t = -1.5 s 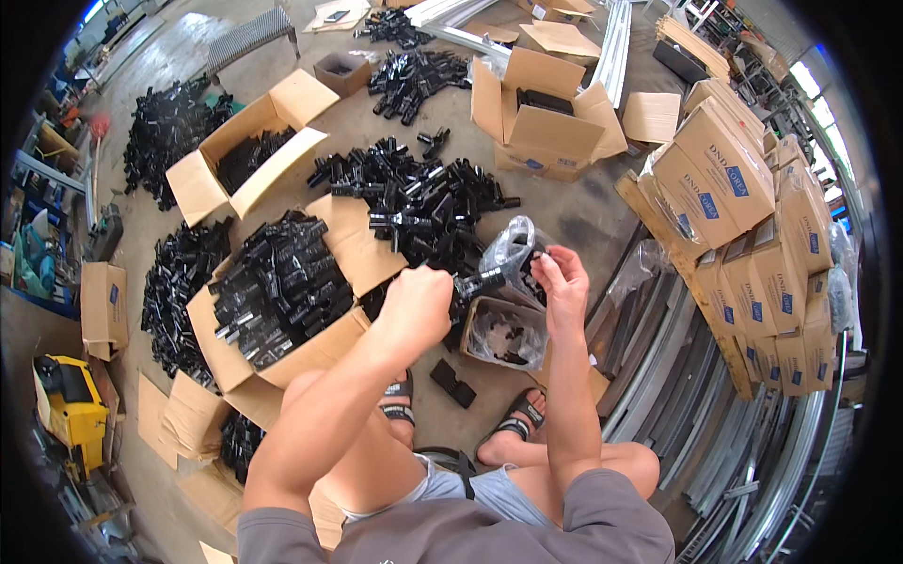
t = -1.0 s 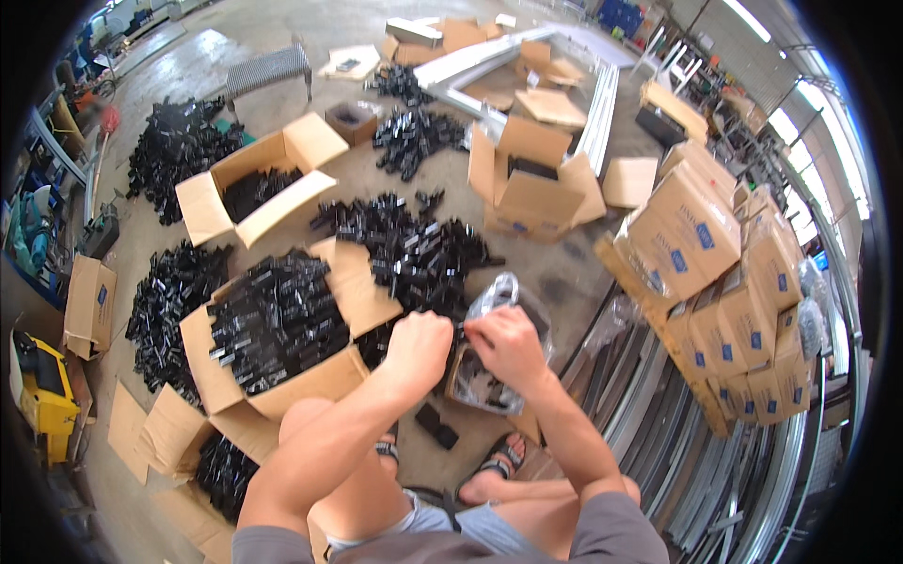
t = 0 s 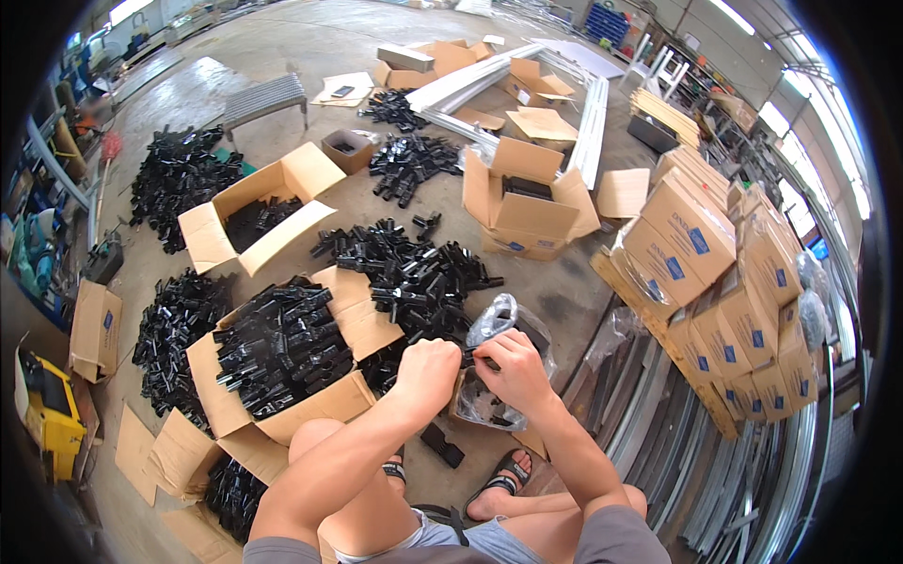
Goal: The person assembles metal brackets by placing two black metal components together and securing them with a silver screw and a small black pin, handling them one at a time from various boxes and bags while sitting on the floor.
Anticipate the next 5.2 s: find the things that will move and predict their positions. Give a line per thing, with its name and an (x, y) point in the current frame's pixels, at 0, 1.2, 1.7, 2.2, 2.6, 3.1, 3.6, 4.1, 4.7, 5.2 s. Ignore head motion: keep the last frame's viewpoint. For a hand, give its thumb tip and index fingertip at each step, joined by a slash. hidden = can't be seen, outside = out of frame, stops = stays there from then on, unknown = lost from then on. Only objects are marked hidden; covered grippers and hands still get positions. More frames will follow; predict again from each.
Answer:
black metal pipe-joint bracket: (467, 358) (473, 330) (496, 316) (504, 324) (499, 320) (501, 343) stops
left hand: (439, 371)/(442, 365) (463, 363)/(472, 316) (494, 345)/(480, 301) (505, 349)/(495, 306) (498, 351)/(482, 302) (497, 380)/(486, 322) (496, 384)/(487, 324) (496, 381)/(489, 323) (496, 383)/(492, 326) (497, 387)/(494, 330)
right hand: (479, 359)/(483, 356) (529, 349)/(530, 349) (495, 396)/(494, 398) (493, 402)/(494, 397) (519, 331)/(520, 329) (516, 336)/(526, 327) (518, 340)/(527, 332) (523, 340)/(534, 333) stops

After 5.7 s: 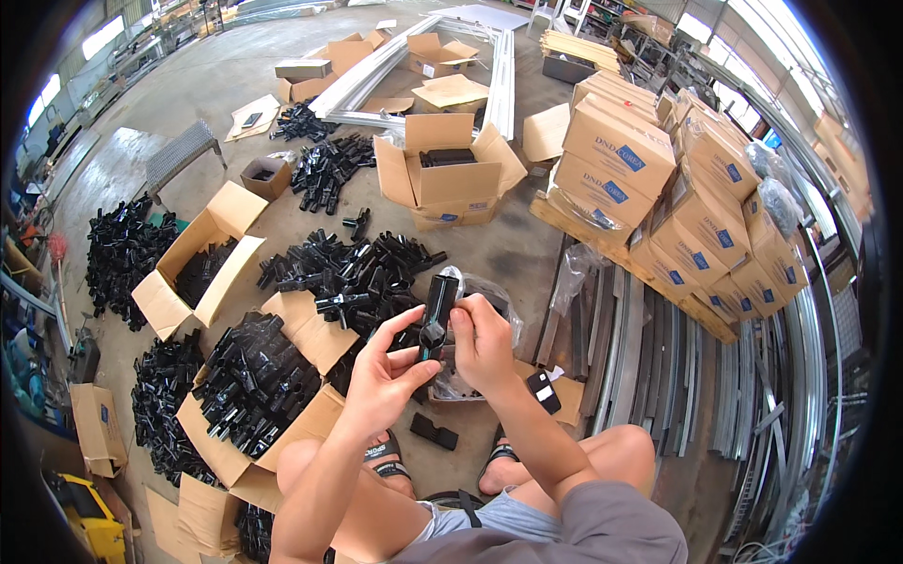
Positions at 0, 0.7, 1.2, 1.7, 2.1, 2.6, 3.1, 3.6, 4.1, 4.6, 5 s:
black metal pipe-joint bracket: (435, 326) (442, 328) (420, 331) (431, 345) (432, 339) (421, 336) (402, 358) (397, 359) (379, 307) (380, 297) (388, 294)
left hand: (437, 368)/(422, 311) (441, 372)/(428, 314) (407, 368)/(413, 319) (411, 382)/(408, 320) (412, 379)/(402, 315) (404, 372)/(389, 314) (397, 382)/(382, 322) (395, 381)/(381, 328) (380, 342)/(362, 332) (379, 325)/(373, 319) (393, 327)/(379, 317)
right hand: (453, 311)/(457, 316) (462, 311)/(464, 316) (520, 291)/(503, 311) (484, 326)/(481, 322) (478, 321)/(477, 320) (464, 281)/(467, 276) (405, 361)/(404, 357) (404, 365)/(401, 360) (468, 356)/(473, 354) (475, 374)/(473, 372) (460, 342)/(464, 340)

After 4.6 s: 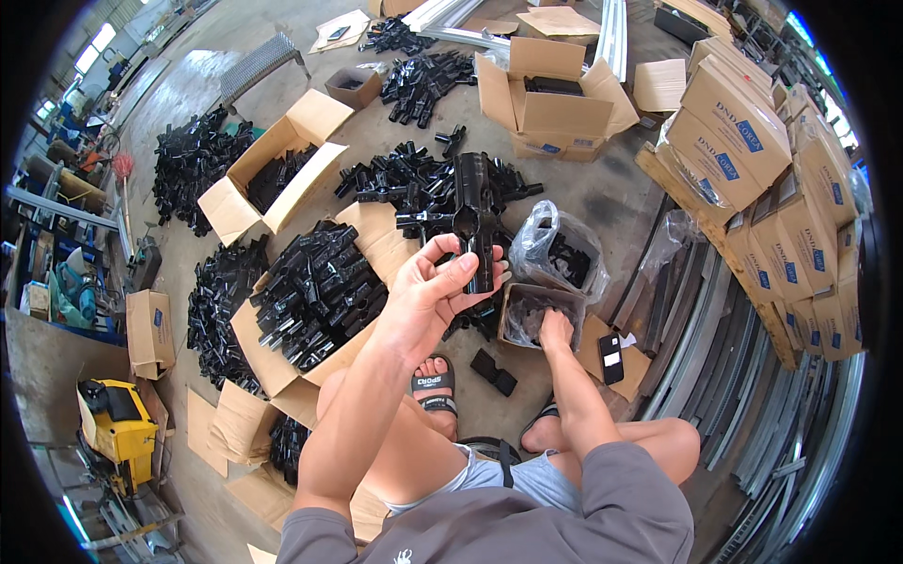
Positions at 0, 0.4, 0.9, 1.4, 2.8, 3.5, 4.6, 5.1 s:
black metal pipe-joint bracket: (474, 223) (484, 221) (503, 241) (474, 237) (495, 245) (270, 393) hidden hidden
pair of black metal bracket halves: (497, 368) (497, 368) (497, 368) (497, 368) (497, 368) (497, 368) (488, 362) (490, 350)
left hand: (467, 256)/(461, 247) (484, 262)/(470, 246) (498, 296)/(460, 262) (487, 299)/(447, 266) (502, 302)/(469, 269) (285, 422)/(273, 420) (309, 427)/(287, 410) (366, 378)/(345, 349)
right hand: (549, 320)/(547, 317) (545, 285)/(549, 283) (516, 276)/(522, 255) (504, 283)/(508, 266) (512, 285)/(524, 273) (523, 291)/(528, 303) (497, 366)/(503, 362) (494, 362)/(501, 360)

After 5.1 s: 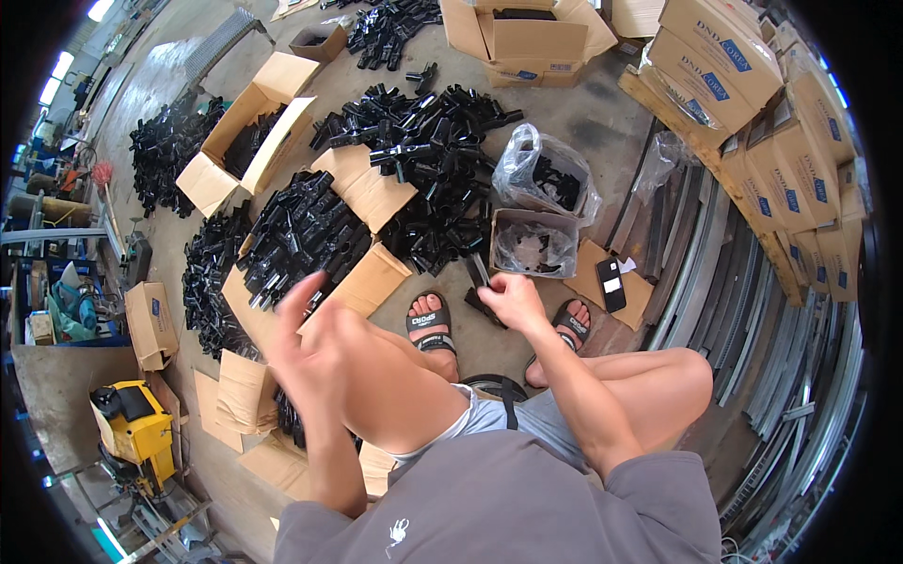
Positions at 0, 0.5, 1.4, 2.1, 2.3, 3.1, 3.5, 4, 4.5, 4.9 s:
pair of black metal bracket halves: (480, 276) (510, 188) (508, 180) (504, 176) (509, 172) (509, 185) (487, 167) (499, 181) (500, 181) (480, 169)
left hand: (339, 307)/(316, 279) (502, 231)/(484, 181) (519, 235)/(504, 198) (527, 239)/(522, 192) (530, 237)/(525, 191) (526, 252)/(518, 219) (490, 221)/(480, 185) (476, 230)/(477, 202) (481, 224)/(478, 204) (466, 214)/(464, 196)
right hand: (485, 289)/(493, 288) (507, 194)/(505, 195) (558, 179)/(540, 180) (546, 185)/(517, 177) (553, 183)/(522, 171) (545, 167)/(530, 162) (581, 150)/(571, 152) (571, 179)/(571, 184) (570, 178)/(570, 179) (548, 135)/(547, 125)

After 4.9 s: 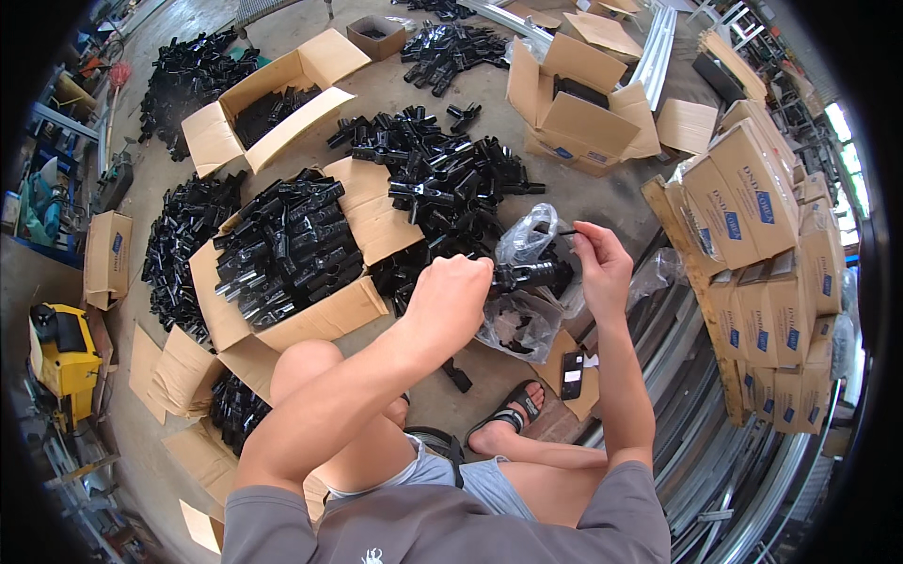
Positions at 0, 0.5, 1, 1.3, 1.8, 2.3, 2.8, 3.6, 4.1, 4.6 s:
pair of black metal bracket halves: (519, 275) (509, 297) (512, 300) (508, 300) (503, 304) (506, 303) (508, 305) (526, 264) (537, 253) (544, 252)
left hand: (475, 295)/(480, 277) (468, 306)/(475, 296) (475, 311)/(480, 303) (471, 312)/(475, 302) (468, 322)/(480, 297) (471, 320)/(482, 295) (471, 318)/(479, 305) (511, 314)/(515, 246) (525, 293)/(515, 231) (538, 302)/(523, 231)
right hand: (576, 239)/(579, 228) (529, 298)/(527, 289) (530, 303)/(534, 296) (531, 301)/(535, 294) (526, 314)/(534, 303) (530, 310)/(537, 301) (529, 310)/(538, 304) (549, 285)/(552, 288) (521, 317)/(520, 319) (562, 263)/(569, 258)

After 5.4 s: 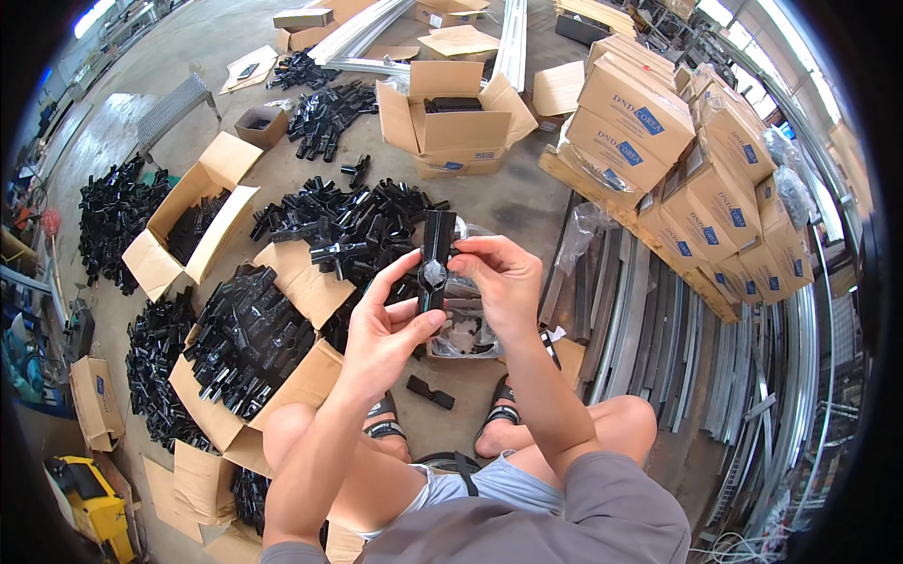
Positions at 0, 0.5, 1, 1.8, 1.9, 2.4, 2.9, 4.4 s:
pair of black metal bracket halves: (435, 268) (441, 270) (453, 279) (457, 282) (456, 283) (464, 281) (413, 269) (409, 294)
left hand: (445, 313)/(418, 254) (449, 317)/(424, 256) (456, 323)/(437, 259) (460, 330)/(440, 266) (458, 333)/(440, 267) (454, 333)/(443, 269) (401, 313)/(390, 243) (409, 322)/(381, 248)
right hand: (456, 260)/(459, 245) (465, 262)/(468, 247) (477, 253)/(473, 266) (480, 257)/(479, 266) (481, 253)/(476, 276) (509, 251)/(492, 270) (496, 275)/(496, 273) (418, 291)/(411, 282)

